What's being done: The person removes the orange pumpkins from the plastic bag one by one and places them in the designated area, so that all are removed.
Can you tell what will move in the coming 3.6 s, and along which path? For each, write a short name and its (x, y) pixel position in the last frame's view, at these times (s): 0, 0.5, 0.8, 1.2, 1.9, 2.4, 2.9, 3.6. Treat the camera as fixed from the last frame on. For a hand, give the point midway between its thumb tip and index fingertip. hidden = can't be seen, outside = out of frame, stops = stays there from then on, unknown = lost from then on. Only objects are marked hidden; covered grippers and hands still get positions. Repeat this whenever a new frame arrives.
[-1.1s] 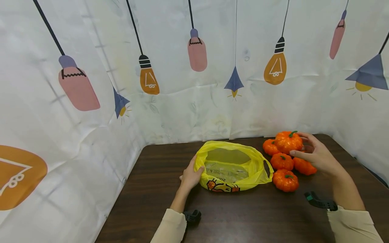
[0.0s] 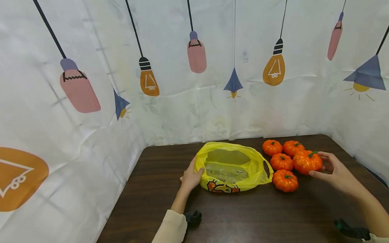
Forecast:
orange pumpkin: (308, 163) (313, 174) (315, 177) (315, 180) (313, 183) stops
right hand: (312, 164) (317, 175) (318, 179) (318, 181) (316, 184) (315, 184) (315, 185) (318, 176)

